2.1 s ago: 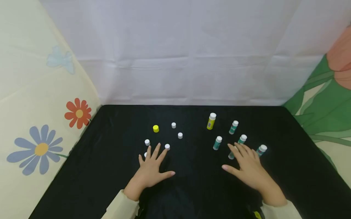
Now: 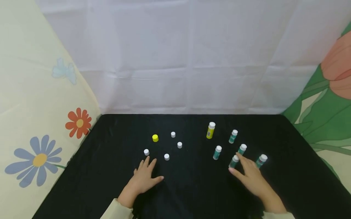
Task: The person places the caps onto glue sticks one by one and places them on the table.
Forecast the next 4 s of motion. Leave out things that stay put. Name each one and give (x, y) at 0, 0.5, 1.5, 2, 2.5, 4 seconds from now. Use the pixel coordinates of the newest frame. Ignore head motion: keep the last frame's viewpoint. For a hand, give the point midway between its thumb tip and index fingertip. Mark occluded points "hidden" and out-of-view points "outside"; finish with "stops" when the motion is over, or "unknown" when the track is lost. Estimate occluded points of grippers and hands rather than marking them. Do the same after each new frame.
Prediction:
left hand: (167, 169) (164, 169) (156, 169) (154, 167) (156, 168) (158, 167)

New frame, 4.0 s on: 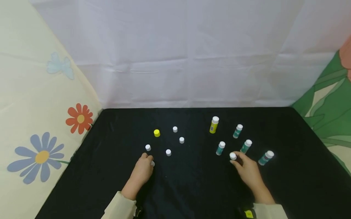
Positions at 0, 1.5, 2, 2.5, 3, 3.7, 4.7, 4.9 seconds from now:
white glue stick cap: (153, 164) (168, 163) (169, 162) (173, 162) (175, 162) (180, 162) (182, 163) (183, 163)
teal glue stick: (234, 158) (226, 162) (222, 162) (221, 164) (217, 164) (214, 165) (205, 167) (204, 167)
left hand: (159, 164) (175, 163) (177, 163) (181, 163) (183, 163) (187, 164) stops
right hand: (240, 158) (230, 161) (225, 162) (224, 164) (220, 164) (217, 165) (208, 167) (207, 168)

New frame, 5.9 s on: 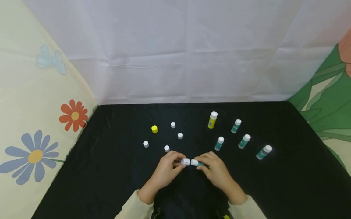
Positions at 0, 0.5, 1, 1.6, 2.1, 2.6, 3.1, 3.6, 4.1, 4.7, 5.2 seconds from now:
white glue stick cap: (186, 162) (186, 163) (187, 163) (187, 165) (187, 165) stops
teal glue stick: (201, 164) (200, 165) (199, 166) (199, 168) (199, 168) stops
right hand: (203, 165) (202, 165) (201, 166) (200, 167) (200, 168) stops

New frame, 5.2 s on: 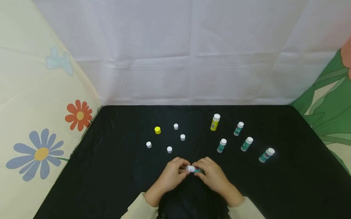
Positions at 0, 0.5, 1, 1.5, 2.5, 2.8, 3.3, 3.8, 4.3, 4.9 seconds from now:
left hand: (197, 170) (194, 168) (187, 162) (183, 156) (179, 152) stops

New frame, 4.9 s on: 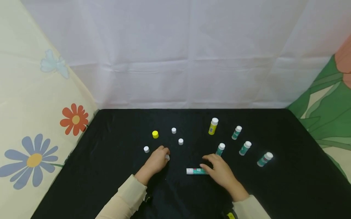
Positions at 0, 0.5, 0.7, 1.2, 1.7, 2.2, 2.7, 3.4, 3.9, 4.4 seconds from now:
white glue stick cap: (167, 158) (168, 157) (168, 157) (168, 157) (169, 158) (170, 158) (171, 159) (173, 158) (175, 160) (176, 160)
right hand: (209, 162) (214, 161) (215, 161) (219, 161) (222, 160) (224, 159) (227, 159) (229, 157) (231, 155) (232, 153)

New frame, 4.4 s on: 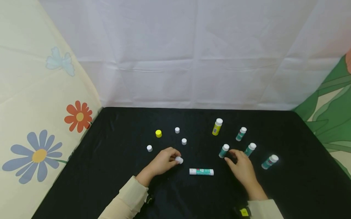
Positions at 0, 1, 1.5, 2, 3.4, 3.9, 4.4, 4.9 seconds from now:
teal glue stick: (224, 151) (224, 151) (224, 151) (222, 152) (214, 156) (213, 158) (211, 160) (209, 162)
right hand: (236, 155) (233, 152) (232, 151) (230, 152) (222, 156) (220, 158) (218, 159) (215, 161)

